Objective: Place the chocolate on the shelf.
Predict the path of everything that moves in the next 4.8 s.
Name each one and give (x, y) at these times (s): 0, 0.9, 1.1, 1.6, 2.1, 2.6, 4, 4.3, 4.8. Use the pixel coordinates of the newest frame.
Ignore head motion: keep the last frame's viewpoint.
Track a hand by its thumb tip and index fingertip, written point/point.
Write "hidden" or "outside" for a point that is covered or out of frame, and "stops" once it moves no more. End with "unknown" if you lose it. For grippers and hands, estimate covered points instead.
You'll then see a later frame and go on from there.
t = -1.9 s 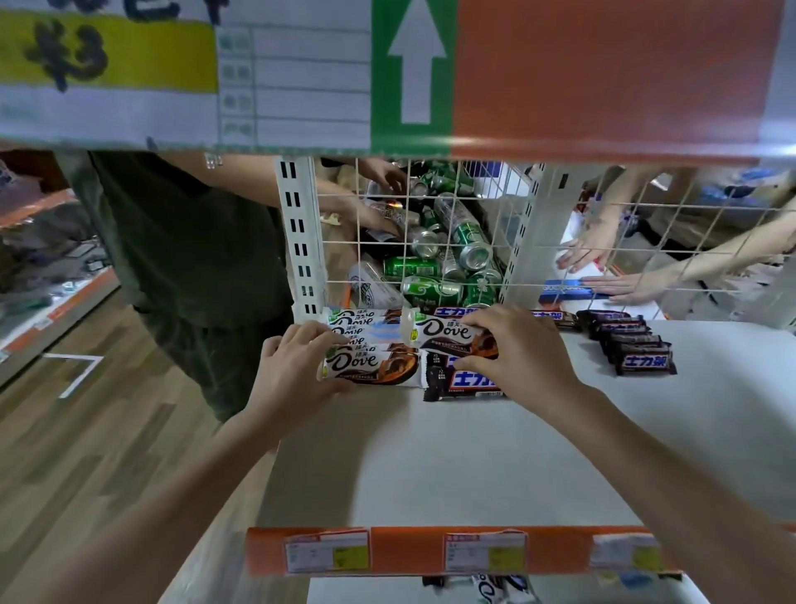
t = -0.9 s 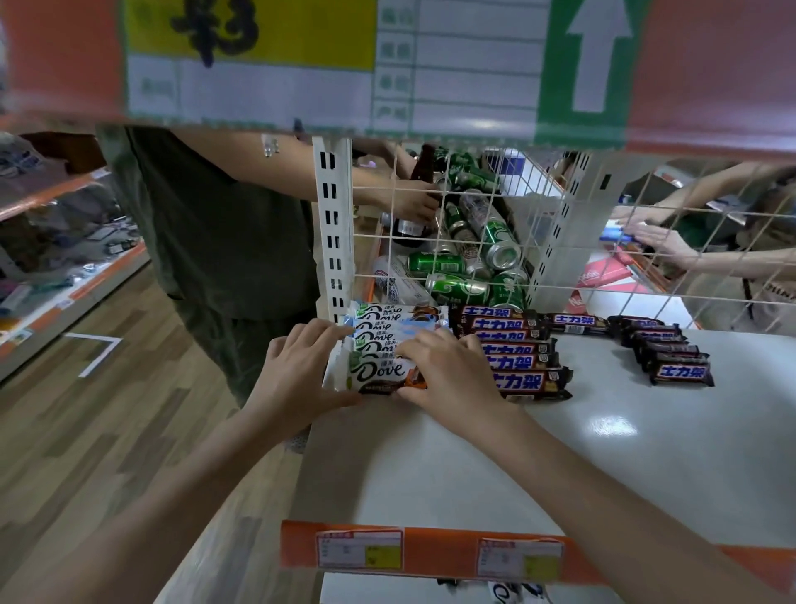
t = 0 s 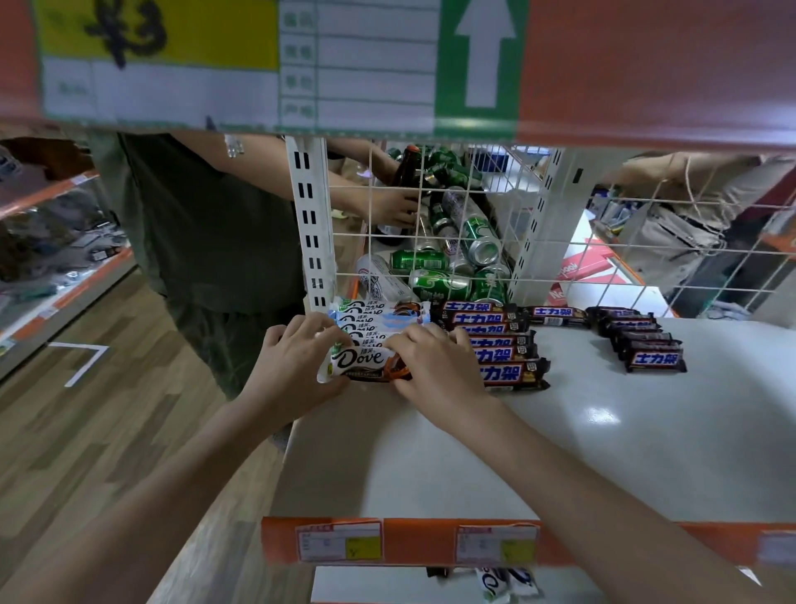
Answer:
white and brown Dove bar: hidden (500, 567) (500, 567) (500, 567) (500, 567) (500, 567) (514, 536) (519, 550) (529, 543)
white Dove bar with blue swirl: hidden (534, 571) (534, 571) (534, 571) (534, 571) (534, 571) (528, 552) (558, 554) (546, 570)
left hand: (349, 376)/(350, 340) (623, 447)/(613, 392) (718, 506)/(705, 443) outside outside outside (495, 568)/(494, 524) (501, 570)/(498, 534) (516, 551)/(508, 528)
right hand: (392, 371)/(385, 341) (685, 438)/(680, 387) (781, 490)/(764, 431) outside outside outside (529, 563)/(525, 528) (584, 576)/(566, 544) (557, 563)/(536, 538)

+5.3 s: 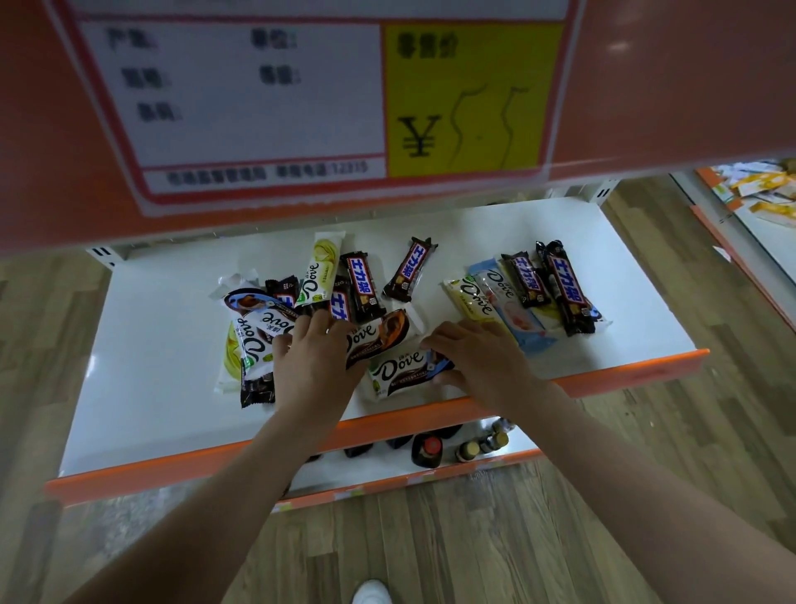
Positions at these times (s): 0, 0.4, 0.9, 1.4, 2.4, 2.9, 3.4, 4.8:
white and brown Dove bar: (371, 336) (384, 327) (436, 384) (656, 580) hidden hidden hidden hidden
white Dove bar with blue swirl: (408, 370) (411, 373) (458, 438) (595, 598) hidden hidden outside outside
left hand: (366, 352)/(349, 316) (379, 345)/(361, 303) (419, 410)/(403, 345) outside/(501, 421) unknown
right hand: (428, 375)/(415, 339) (445, 391)/(440, 357) (500, 485)/(494, 417) outside/(726, 579) unknown

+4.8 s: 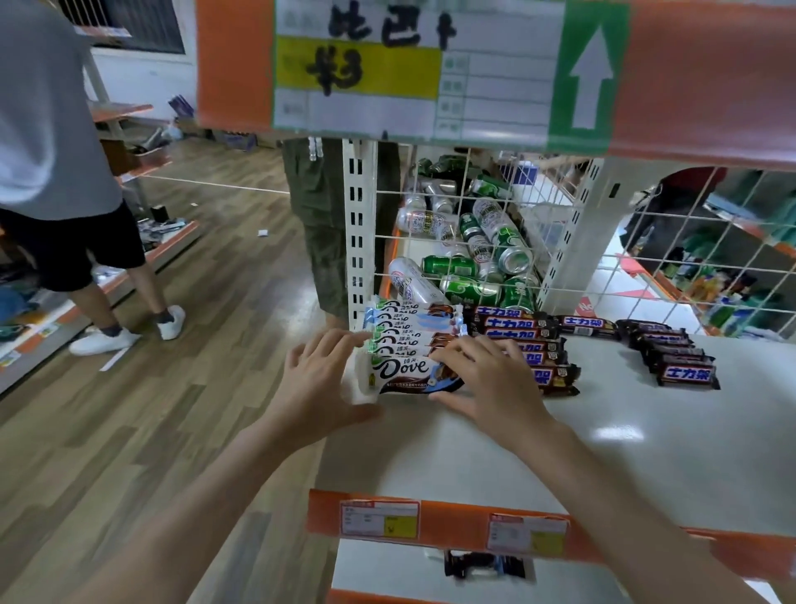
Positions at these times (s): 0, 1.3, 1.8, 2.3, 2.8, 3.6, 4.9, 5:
small Snickers bar: (652, 534) (652, 534) (652, 534) (652, 534) (652, 534) (652, 534) (647, 562) (641, 563)
left hand: (387, 409)/(371, 331) (521, 425)/(512, 358) (755, 532)/(732, 444) outside outside outside/(647, 596) (643, 562)/(650, 534) (627, 557)/(636, 540)
right hand: (430, 396)/(435, 358) (573, 414)/(575, 379) outside outside outside outside/(663, 596) (667, 598)/(667, 585) (652, 598)/(665, 589)

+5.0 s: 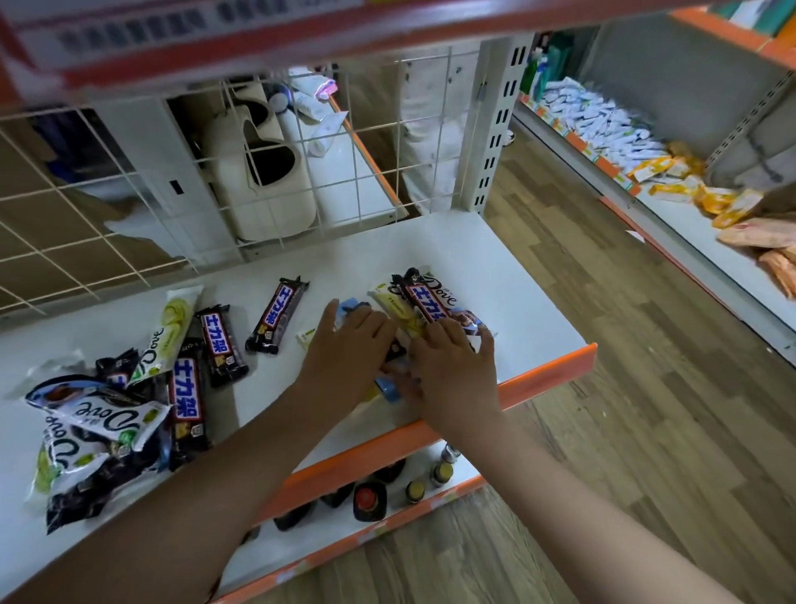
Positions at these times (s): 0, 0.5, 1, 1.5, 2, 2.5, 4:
small Snickers bar: (393, 347) (326, 362) (317, 364) (280, 356) (204, 466) hidden hidden
light blue and pink Dove bar: (383, 377) (355, 346) (352, 355) (320, 385) (243, 592) hidden hidden
left hand: (377, 349)/(389, 322) (334, 370)/(317, 342) (320, 381)/(312, 351) (280, 371)/(272, 333) (213, 506)/(195, 422) unknown
right hand: (409, 385)/(424, 365) (379, 366)/(387, 333) (372, 361)/(378, 336) (368, 389)/(366, 358) (378, 572)/(360, 499) unknown

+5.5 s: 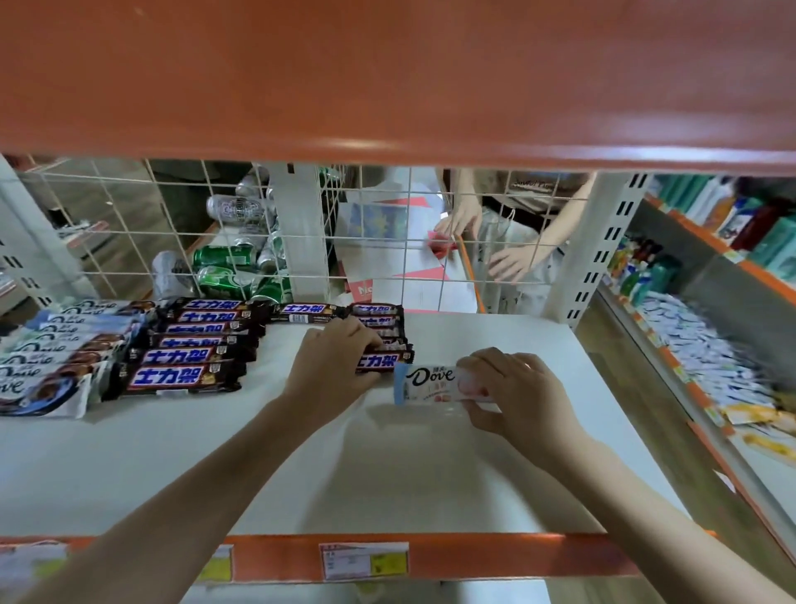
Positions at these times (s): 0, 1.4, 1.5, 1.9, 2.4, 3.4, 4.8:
light blue and pink Dove bar: (439, 382) (270, 399) (226, 404) (55, 409) outside outside outside
left hand: (389, 368)/(381, 341) (211, 433)/(211, 357) (163, 438)/(167, 361) outside outside outside outside
right hand: (472, 405)/(465, 369) (303, 430)/(296, 387) (256, 435)/(251, 392) (77, 444)/(84, 400) (17, 444)/(6, 409) (3, 430)/(8, 380) outside

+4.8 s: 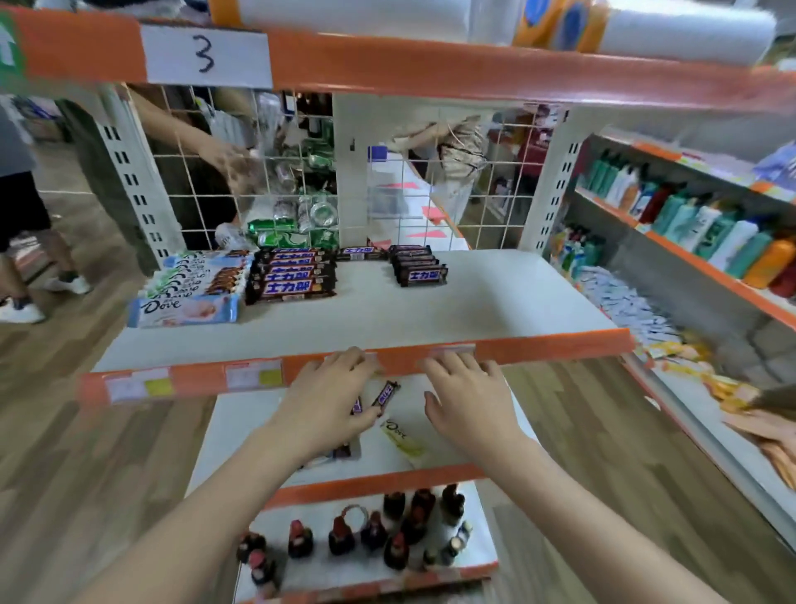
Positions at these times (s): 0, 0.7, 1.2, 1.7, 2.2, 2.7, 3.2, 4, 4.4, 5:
white Dove bar with blue swirl: hidden (313, 427) (313, 427) (313, 427) (306, 417) (325, 422) (328, 425) (348, 427) (345, 431) (342, 430)
large Snickers bar: hidden (343, 433) (343, 433) (343, 433) (342, 423) (354, 428) (364, 436) (369, 438) (373, 443) (381, 445)
left hand: (382, 401)/(386, 361) (370, 548)/(355, 493) (352, 503)/(343, 463) (346, 499)/(341, 473) (329, 440)/(327, 417) (338, 456)/(334, 435) (329, 460)/(320, 430) (343, 447)/(338, 428) (339, 459)/(330, 439) (339, 446)/(328, 430)
right hand: (434, 395)/(426, 369) (433, 546)/(417, 517) (397, 488)/(381, 467) (383, 492)/(374, 477) (340, 447)/(339, 431) (362, 444)/(357, 432) (374, 445)/(380, 432) (387, 444)/(378, 425) (380, 450)/(381, 429) (393, 448)/(389, 430)

